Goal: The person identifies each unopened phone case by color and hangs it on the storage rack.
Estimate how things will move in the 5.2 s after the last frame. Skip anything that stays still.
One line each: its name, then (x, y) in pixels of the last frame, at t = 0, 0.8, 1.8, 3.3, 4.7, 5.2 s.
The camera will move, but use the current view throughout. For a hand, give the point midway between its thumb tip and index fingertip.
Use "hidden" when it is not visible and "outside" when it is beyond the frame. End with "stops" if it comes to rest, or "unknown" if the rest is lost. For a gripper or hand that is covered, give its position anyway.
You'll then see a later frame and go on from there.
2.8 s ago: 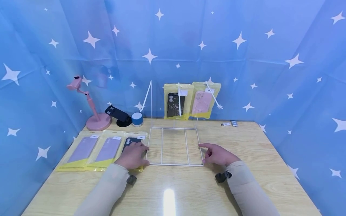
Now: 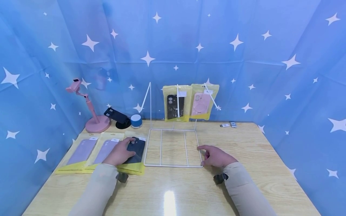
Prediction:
black phone case in yellow packet: (135, 152) (148, 143) (169, 143) (175, 135) (177, 117) (176, 113)
left hand: (139, 146) (150, 140) (165, 143) (174, 133) (176, 116) (177, 111)

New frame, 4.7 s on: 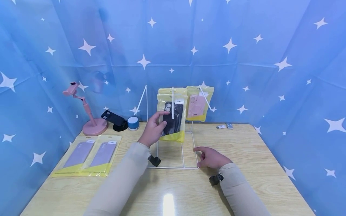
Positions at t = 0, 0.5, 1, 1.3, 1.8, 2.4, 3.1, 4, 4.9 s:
black phone case in yellow packet: (172, 119) (172, 114) (172, 111) stops
left hand: (172, 118) (172, 113) (172, 113) (172, 113) (164, 118) (137, 129) (107, 144) (108, 153) (109, 150)

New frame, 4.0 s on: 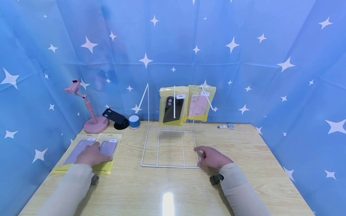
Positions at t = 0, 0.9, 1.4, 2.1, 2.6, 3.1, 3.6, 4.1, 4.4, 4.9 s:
purple phone case in yellow packet: (104, 153) (106, 151) (108, 149) (125, 139) (133, 137) (134, 142) (134, 139) (136, 137) (138, 132) (141, 127)
left hand: (109, 151) (110, 149) (106, 144) (121, 134) (131, 140) (132, 146) (130, 143) (133, 139) (136, 136) (139, 130)

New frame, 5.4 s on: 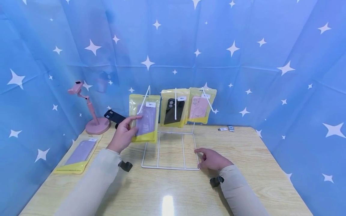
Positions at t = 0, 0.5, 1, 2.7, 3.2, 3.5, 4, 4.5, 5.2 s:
purple phone case in yellow packet: (145, 119) (146, 113) (147, 109) (149, 105) stops
purple phone case in yellow packet: (81, 153) (81, 153) (81, 153) (81, 153) (82, 151) (83, 150) (84, 149) (86, 146) (92, 140)
left hand: (143, 121) (145, 113) (147, 111) (88, 143) unknown

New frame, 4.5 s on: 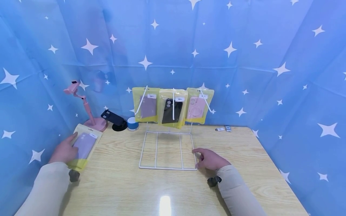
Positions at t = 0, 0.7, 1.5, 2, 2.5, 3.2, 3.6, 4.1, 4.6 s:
purple phone case in yellow packet: (83, 147) (89, 140) (107, 133) (115, 136) (124, 141) (130, 139) (134, 137) (138, 131) (142, 124)
left hand: (78, 140) (88, 135) (105, 134) (112, 139) (119, 144) (125, 142) (130, 140) (135, 133) (139, 126)

